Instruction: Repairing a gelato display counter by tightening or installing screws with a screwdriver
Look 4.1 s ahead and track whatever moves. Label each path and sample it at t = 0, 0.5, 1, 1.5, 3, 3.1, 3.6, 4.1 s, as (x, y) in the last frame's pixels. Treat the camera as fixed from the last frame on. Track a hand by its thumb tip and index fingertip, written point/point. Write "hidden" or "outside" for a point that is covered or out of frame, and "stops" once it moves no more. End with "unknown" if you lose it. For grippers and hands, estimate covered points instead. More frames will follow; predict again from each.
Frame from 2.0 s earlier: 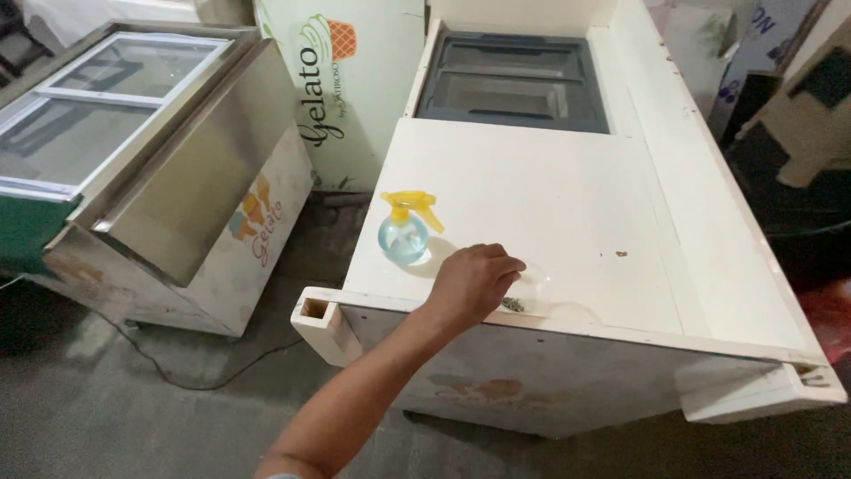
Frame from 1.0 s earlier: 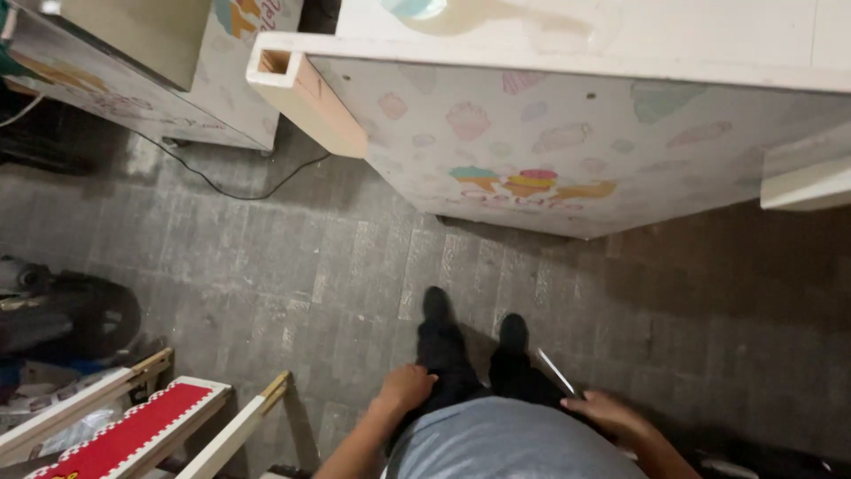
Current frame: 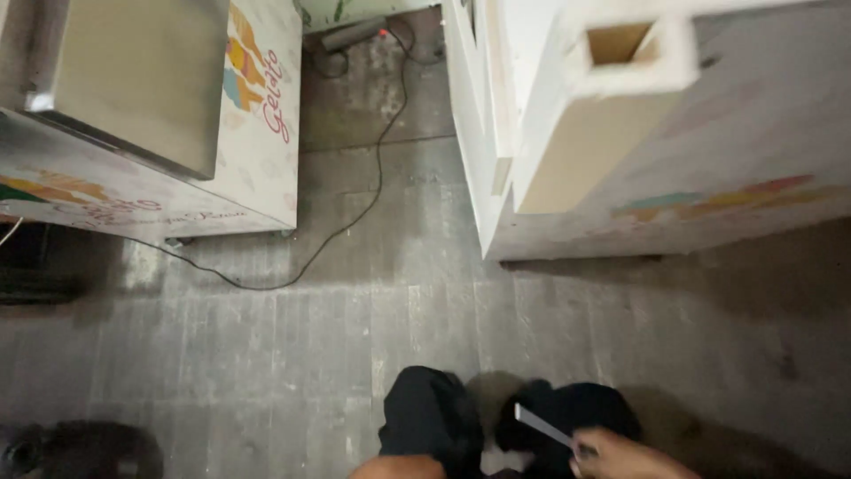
screwdriver with black and red handle: (565, 439) (533, 294) (538, 298) (537, 291) stops
left hand: outside (525, 274)/(531, 273) (532, 266)/(530, 258) (530, 261)/(532, 257) (536, 259)/(542, 263) stops
right hand: (580, 466)/(580, 463) (535, 294)/(531, 298) (540, 292)/(532, 297) (542, 284)/(532, 293) (532, 304)/(542, 301) (538, 303)/(542, 296) (534, 297)/(534, 292) (536, 304)/(534, 299)

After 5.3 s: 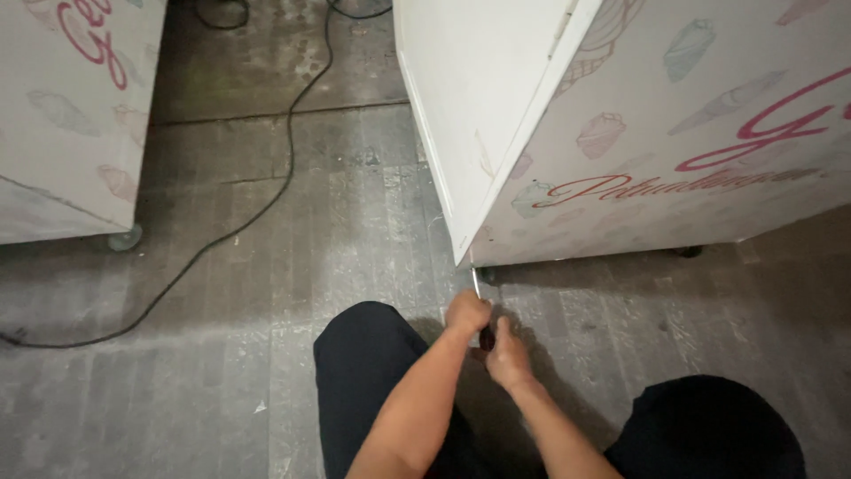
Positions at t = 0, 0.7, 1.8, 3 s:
left hand: (484, 302)/(477, 310) (484, 298)/(483, 302) (472, 278)/(471, 278) (467, 270)/(470, 271)
right hand: (489, 351)/(497, 327) (473, 347)/(491, 334) (464, 344)/(473, 331) (481, 317)/(470, 317)

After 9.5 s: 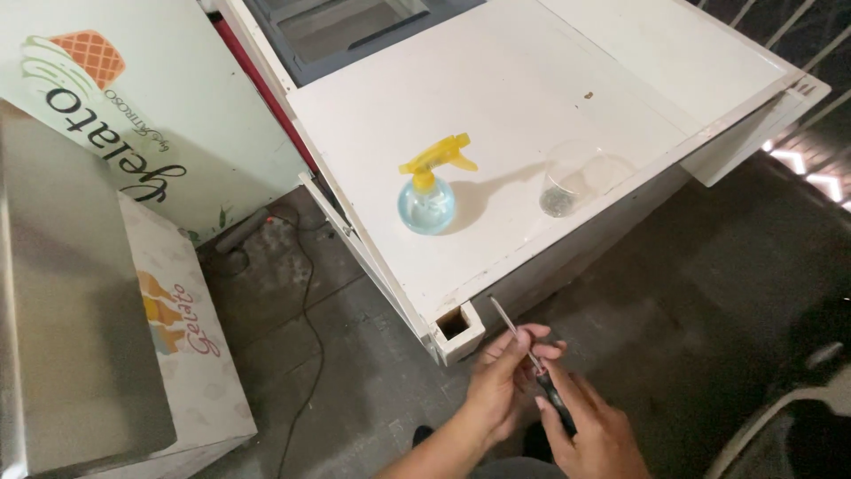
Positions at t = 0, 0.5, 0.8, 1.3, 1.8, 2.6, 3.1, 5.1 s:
screwdriver with black and red handle: (541, 374) (561, 372) (553, 376) (549, 379) (556, 377) (548, 380) (561, 375) hidden
left hand: (524, 337)/(545, 334) (520, 322)/(545, 332) (515, 320)/(539, 332) (505, 318)/(531, 328) (497, 312)/(527, 318) (499, 312)/(517, 306) (490, 312)/(498, 299) (442, 310)/(468, 307)
right hand: (544, 417)/(547, 359) (571, 431)/(573, 377) (597, 413)/(542, 408) (594, 424)/(554, 405) (571, 436)/(575, 383) (586, 416)/(554, 396) (572, 418)/(575, 383) unknown

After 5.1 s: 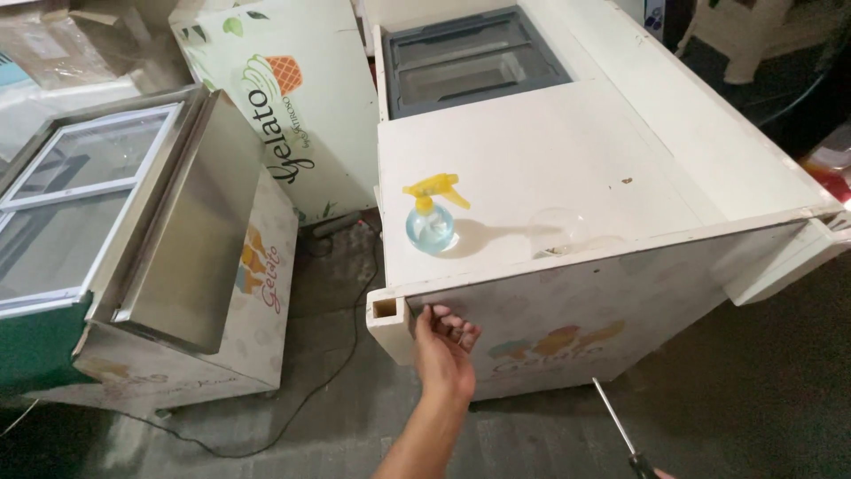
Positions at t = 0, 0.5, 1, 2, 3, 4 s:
screwdriver with black and red handle: hidden hidden (623, 465) outside (454, 477) (462, 429)
left hand: (422, 310)/(441, 314) (426, 304)/(435, 306) (486, 305)/(508, 325) (480, 435)/(489, 436) (437, 390)/(445, 394) (457, 397)/(463, 392)

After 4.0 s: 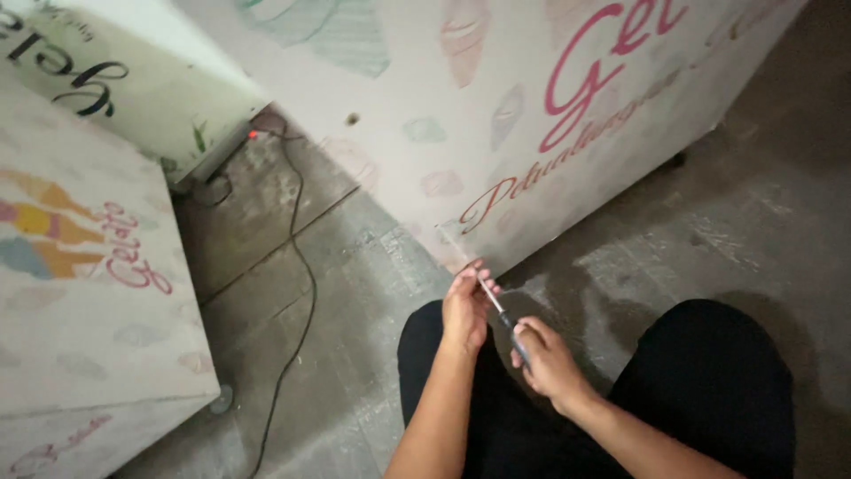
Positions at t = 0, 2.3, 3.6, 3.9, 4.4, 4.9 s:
screwdriver with black and red handle: (504, 315) (530, 302) (526, 289) (529, 300) (525, 297) (530, 308)
left hand: (472, 274)/(476, 262) (489, 250)/(507, 250) (489, 247)/(510, 259) (487, 251)/(507, 262) (486, 252)/(506, 262) (491, 259)/(511, 268)
right hand: (521, 334)/(509, 336) (559, 318)/(537, 313) (538, 321)/(541, 295) (544, 333)/(540, 307) (544, 319)/(536, 303) (535, 345)/(543, 315)

